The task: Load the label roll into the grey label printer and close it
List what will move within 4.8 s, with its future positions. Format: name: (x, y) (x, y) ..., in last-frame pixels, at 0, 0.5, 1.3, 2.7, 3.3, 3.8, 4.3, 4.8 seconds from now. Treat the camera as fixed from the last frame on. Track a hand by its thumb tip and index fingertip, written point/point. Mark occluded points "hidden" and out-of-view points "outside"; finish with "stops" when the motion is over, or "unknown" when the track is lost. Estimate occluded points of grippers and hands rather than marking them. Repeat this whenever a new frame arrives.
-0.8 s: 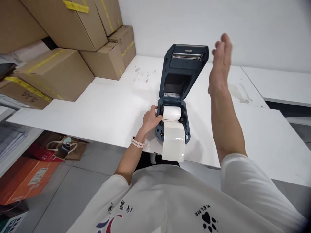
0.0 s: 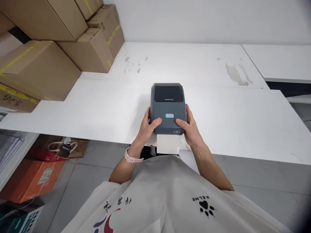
grey label printer: (168, 109) (168, 109) (168, 109) (167, 88) (167, 90) (166, 85) stops
white label roll: hidden hidden hidden (172, 102) (202, 102) (168, 98) (164, 104) (166, 103)
left hand: (162, 115)/(156, 104) (165, 141)/(159, 148) (151, 125)/(149, 112) (153, 108)/(152, 98) stops
right hand: (175, 117)/(184, 101) (176, 117)/(184, 102) (184, 117)/(187, 102) (173, 113)/(166, 85) (193, 111)/(198, 96) (170, 109)/(166, 92) (162, 108)/(159, 97) unknown

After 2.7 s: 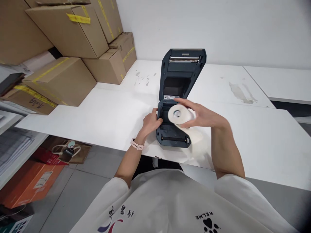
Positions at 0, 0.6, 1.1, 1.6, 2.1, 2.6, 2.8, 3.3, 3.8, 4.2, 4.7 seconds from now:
grey label printer: (174, 102) (174, 103) (174, 100) (174, 101) (174, 101) (175, 122) (175, 122) (174, 121) (175, 122) (175, 121) (176, 102)
white label roll: (179, 116) (208, 117) (175, 112) (171, 116) stops
left hand: (160, 120)/(160, 110) (159, 120)/(159, 111) (159, 120)/(159, 110) (159, 120)/(159, 110) (161, 119)/(158, 111) (160, 119)/(155, 109) (167, 125)/(160, 113) (165, 150)/(161, 156) (157, 142)/(157, 148) (158, 137)/(155, 123) (161, 115)/(156, 105)
right hand: (180, 126)/(174, 100) (199, 126)/(204, 111) (177, 122)/(173, 106) (169, 120)/(166, 109) unknown

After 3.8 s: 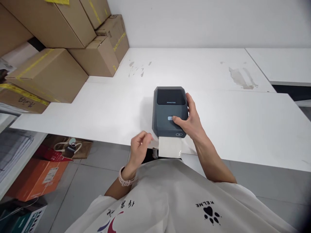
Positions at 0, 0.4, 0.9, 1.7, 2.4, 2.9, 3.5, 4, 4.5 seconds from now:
grey label printer: (170, 113) (171, 111) (170, 91) (170, 90) (170, 92) (168, 92) (168, 90) (168, 91) (171, 110)
white label roll: (168, 106) (168, 106) (168, 106) (167, 106) (203, 104) (186, 105) (166, 106) (168, 106) (168, 106)
left hand: (152, 133)/(153, 140) (154, 128)/(150, 115) (156, 106)/(151, 95) (156, 111)/(155, 102) (155, 111)/(155, 101) (155, 111)/(155, 101) (155, 111)/(155, 101) (157, 111)/(154, 101) (158, 114)/(150, 103)
right hand: (172, 115)/(186, 91) (189, 122)/(192, 106) (195, 60)/(199, 42) (166, 114)/(158, 95) (195, 111)/(202, 94) unknown

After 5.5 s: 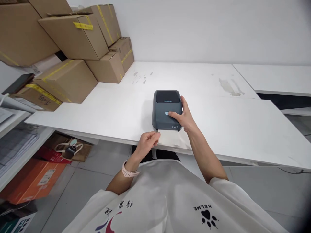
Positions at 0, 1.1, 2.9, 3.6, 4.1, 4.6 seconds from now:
grey label printer: (167, 110) (167, 92) (166, 93) (165, 92) (165, 92) (167, 109)
left hand: (159, 133)/(155, 142) (155, 110)/(154, 102) (155, 110)/(155, 103) (155, 110)/(155, 103) (154, 107)/(150, 104) (162, 112)/(153, 103)
right hand: (169, 112)/(181, 96) (178, 68)/(187, 53) unknown

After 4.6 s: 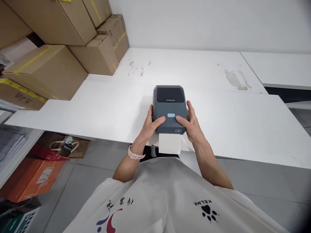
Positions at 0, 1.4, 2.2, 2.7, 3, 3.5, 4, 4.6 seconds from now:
grey label printer: (170, 110) (170, 109) (173, 94) (170, 86) stops
white label roll: (168, 106) (168, 106) (168, 106) (167, 105) (167, 104) (206, 104) (188, 104) (166, 104)
left hand: (165, 114)/(153, 102) (171, 145)/(166, 158) (157, 102)/(153, 89) (155, 109)/(155, 101) stops
right hand: (176, 115)/(187, 99) (176, 121)/(169, 116) (200, 94)/(200, 75) (167, 100)/(165, 89) (167, 112)/(159, 92) (199, 108)/(210, 89) unknown

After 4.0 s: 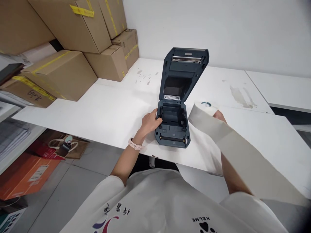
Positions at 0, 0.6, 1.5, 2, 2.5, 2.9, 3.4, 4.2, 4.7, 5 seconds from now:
grey label printer: (174, 102) (174, 100) (174, 121) (174, 122) (173, 121) (174, 122) (175, 103) stops
white label roll: (192, 117) (170, 115) hidden hidden hidden hidden (172, 116) (169, 115) (209, 122) (207, 123)
left hand: (158, 120)/(159, 110) (159, 120)/(159, 110) (160, 122)/(153, 109) (161, 141)/(155, 137) (165, 150)/(157, 161) (156, 139)/(155, 124) (161, 112)/(157, 102) (159, 120)/(159, 110) stops

